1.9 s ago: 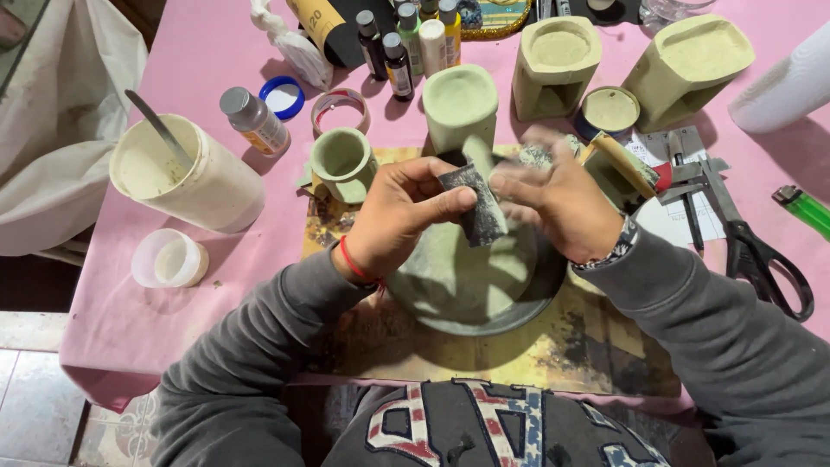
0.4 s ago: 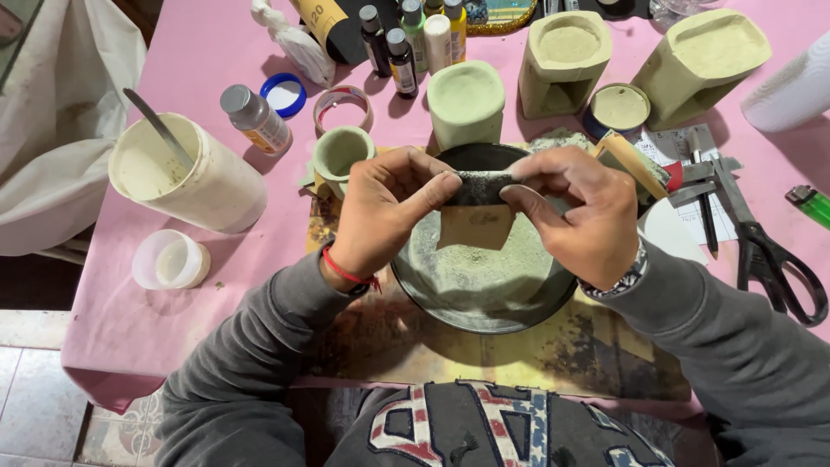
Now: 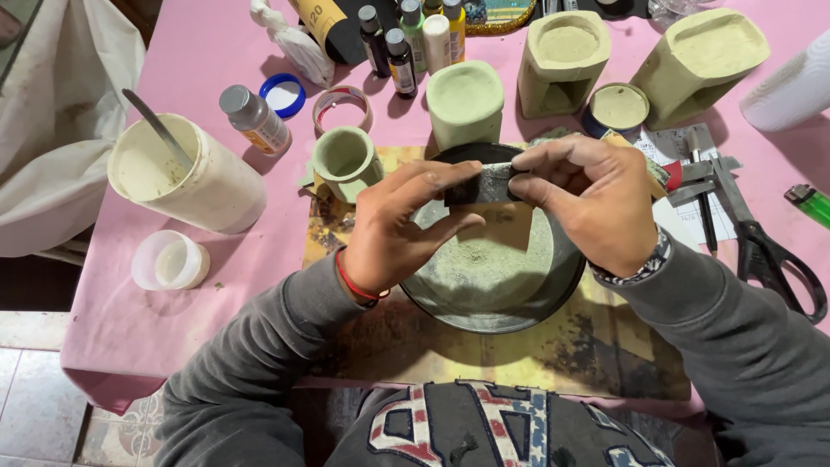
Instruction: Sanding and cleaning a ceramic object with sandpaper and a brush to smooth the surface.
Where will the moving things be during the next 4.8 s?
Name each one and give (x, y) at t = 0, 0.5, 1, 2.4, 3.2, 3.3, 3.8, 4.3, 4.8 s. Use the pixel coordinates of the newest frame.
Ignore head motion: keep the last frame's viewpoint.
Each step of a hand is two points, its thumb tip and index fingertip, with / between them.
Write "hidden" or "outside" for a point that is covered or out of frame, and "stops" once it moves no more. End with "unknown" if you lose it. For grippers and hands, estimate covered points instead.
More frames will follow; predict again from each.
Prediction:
left hand: (478, 221)/(473, 164) (478, 228)/(476, 156) (456, 220)/(466, 198) (471, 219)/(472, 188) (467, 233)/(483, 206) (487, 249)/(482, 174) (476, 224)/(461, 170) (476, 225)/(455, 141) (472, 211)/(451, 155)
right hand: (520, 186)/(520, 167) (519, 198)/(509, 171) (498, 227)/(491, 192) (511, 213)/(494, 191) (509, 215)/(508, 214) (510, 218)/(509, 209) (507, 217)/(499, 169) (503, 225)/(501, 149) (522, 190)/(522, 144)

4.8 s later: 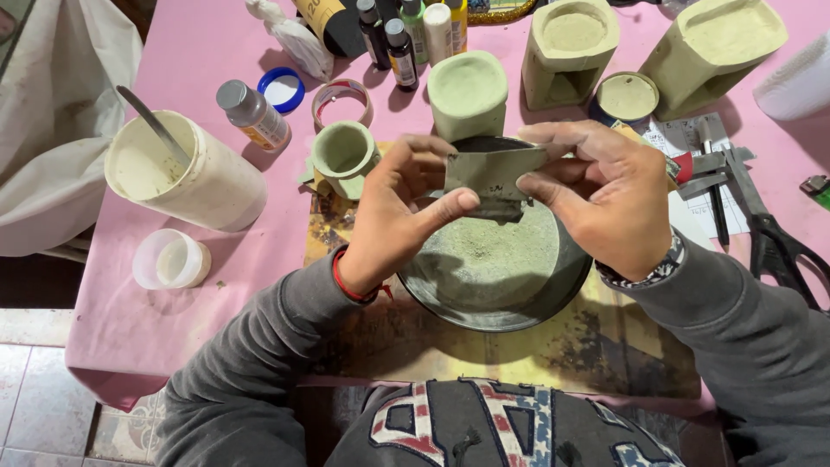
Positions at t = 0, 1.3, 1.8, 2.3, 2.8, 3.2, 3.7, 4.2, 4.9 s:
folded piece of sandpaper: (493, 179) (482, 179) (485, 213) (484, 207) (484, 206) (482, 200) (487, 202) (499, 212) (545, 133)
left hand: (473, 205)/(452, 148) (478, 212)/(459, 149) (474, 207)/(466, 177) (461, 213)/(474, 185) (460, 197)/(469, 186) (482, 219)/(481, 193) (492, 234)/(482, 195) (488, 230)/(484, 218) (496, 148)/(471, 13)
right hand: (526, 183)/(525, 136) (508, 205)/(506, 180) (514, 202)/(510, 183) (514, 208)/(502, 193) (503, 231)/(489, 205) (512, 215)/(510, 197) (510, 204)/(511, 197) (508, 215)/(495, 192) (560, 136)/(541, 137)

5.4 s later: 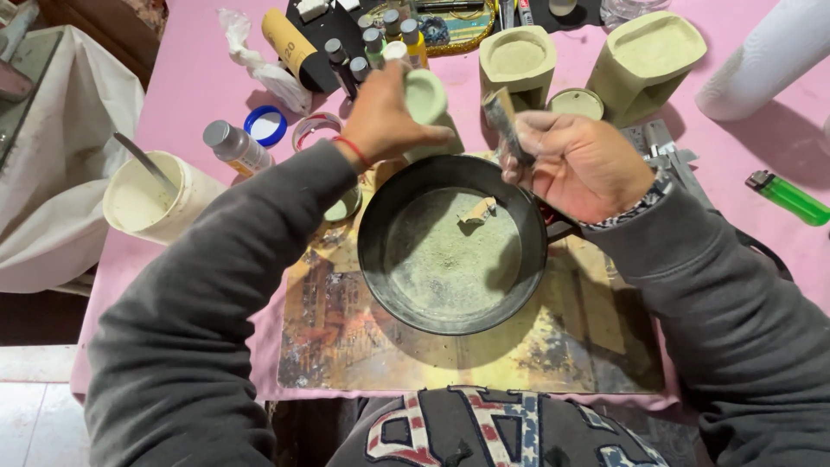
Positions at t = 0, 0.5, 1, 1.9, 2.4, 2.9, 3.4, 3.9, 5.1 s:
folded piece of sandpaper: (507, 127) (499, 137) (481, 223) (473, 262) (470, 281) (467, 278) hidden hidden hidden
pale green ceramic oil burner: (425, 114) (378, 120) (388, 226) (427, 257) (414, 251) (417, 251) (424, 250) stops
left hand: (446, 136)/(410, 78) (411, 196)/(322, 40) (358, 314)/(333, 146) (426, 321)/(419, 199) (417, 312)/(409, 193) (415, 309)/(409, 194) (427, 306)/(410, 194) (415, 302)/(405, 182) (419, 303)/(414, 195)
right hand: (523, 132)/(509, 139) (516, 141)/(486, 134) (505, 222)/(457, 210) (490, 303)/(464, 272) (494, 303)/(468, 256) (476, 312)/(459, 277) (467, 292)/(454, 256) (481, 303)/(466, 264) (474, 299)/(461, 266)

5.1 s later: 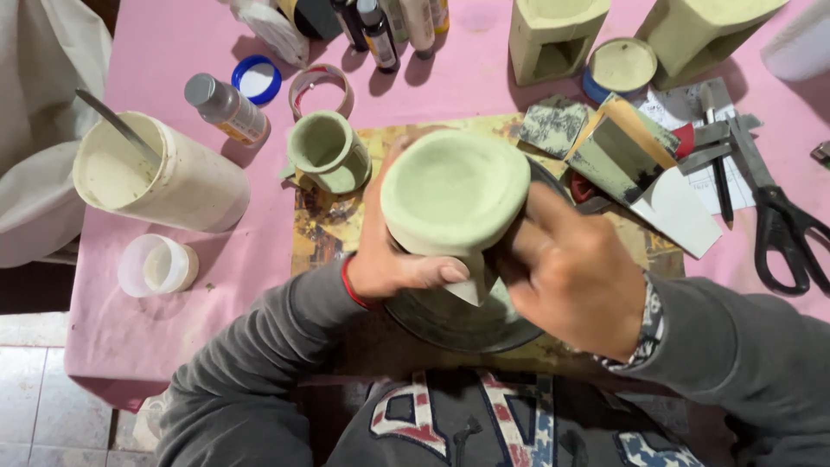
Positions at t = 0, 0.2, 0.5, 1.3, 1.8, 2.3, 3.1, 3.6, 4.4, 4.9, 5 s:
folded piece of sandpaper: hidden (495, 243) (491, 251) hidden hidden hidden (531, 217) (511, 225) (486, 234) (487, 228) (487, 227)
pale green ceramic oil burner: (454, 206) (438, 191) (442, 192) (445, 197) (451, 198) (449, 197) (425, 194) (448, 204) stops
left hand: (446, 265)/(441, 137) (437, 261)/(433, 129) (448, 259)/(430, 120) (459, 271)/(433, 131) (466, 276)/(433, 140) (455, 274)/(429, 131) (364, 218)/(410, 130) (416, 254)/(444, 133) (433, 246)/(452, 139) (452, 213)/(463, 155) (446, 200)/(464, 155)
right hand: (507, 260)/(495, 222) (506, 265)/(493, 231) (499, 270)/(492, 242) (502, 272)/(492, 245) (504, 258)/(490, 222) (505, 271)/(491, 237) (557, 232)/(561, 205) (504, 270)/(508, 249) (526, 252)/(493, 222) (521, 233)/(490, 195) (520, 248)/(494, 218)

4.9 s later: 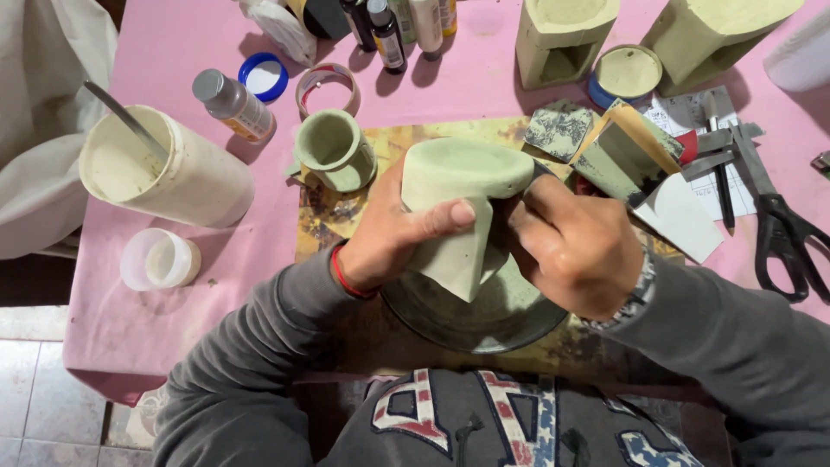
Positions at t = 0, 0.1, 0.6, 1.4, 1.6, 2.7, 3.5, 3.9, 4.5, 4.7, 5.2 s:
left hand: (466, 213)/(475, 157) (459, 199)/(476, 157) (462, 199)/(478, 154) (467, 190)/(478, 153) (471, 201)/(488, 154) (471, 193)/(490, 167) (478, 199)/(489, 166) (464, 199)/(477, 151) (476, 221)/(475, 146) (461, 225)/(475, 147) (459, 225)/(463, 134)
right hand: (530, 235)/(501, 196) (529, 249)/(505, 219) (525, 217)/(513, 184) (528, 230)/(504, 201) (521, 235)/(512, 215) (531, 265)/(502, 240) (520, 233)/(508, 213) (533, 255)/(515, 238) (527, 269)/(514, 250) stops

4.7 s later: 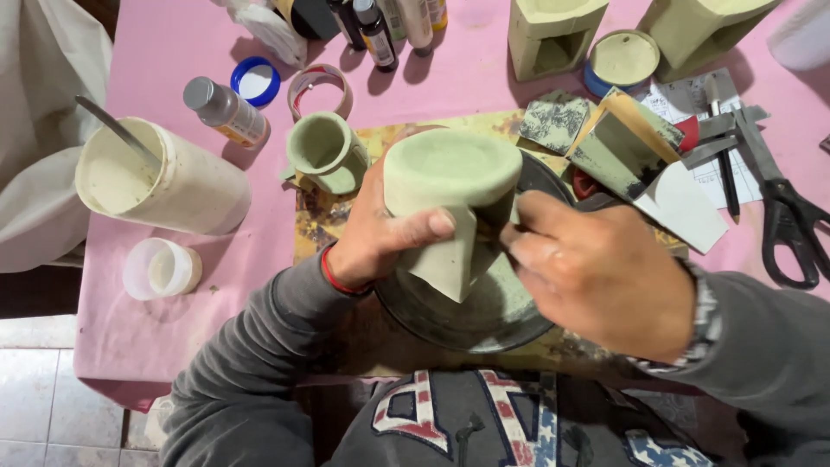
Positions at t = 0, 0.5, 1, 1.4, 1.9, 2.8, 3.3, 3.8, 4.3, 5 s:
folded piece of sandpaper: (493, 231) (488, 232) (577, 212) (569, 221) (603, 224) (616, 158) (619, 179) (623, 168) (592, 153) (619, 128)
pale green ceramic oil burner: (450, 204) (443, 198) (416, 200) (422, 198) (469, 219) (439, 213) (465, 222) (459, 223) (428, 220) (445, 223)
left hand: (442, 223)/(458, 138) (440, 223)/(446, 125) (334, 193)/(430, 138) (335, 180)/(424, 143) (476, 265)/(460, 143) (372, 218)/(434, 146) (395, 191)/(430, 198) (387, 187)/(437, 184) (416, 310)/(411, 136) (391, 342)/(387, 133)
right hand: (520, 259)/(501, 238) (516, 261)/(504, 241) (600, 225)/(591, 204) (598, 233)/(595, 212) (634, 228)/(626, 205) (641, 160)/(644, 132) (632, 179)/(626, 157) (637, 172)/(637, 150) (596, 152)/(593, 125) (622, 138)/(624, 113)

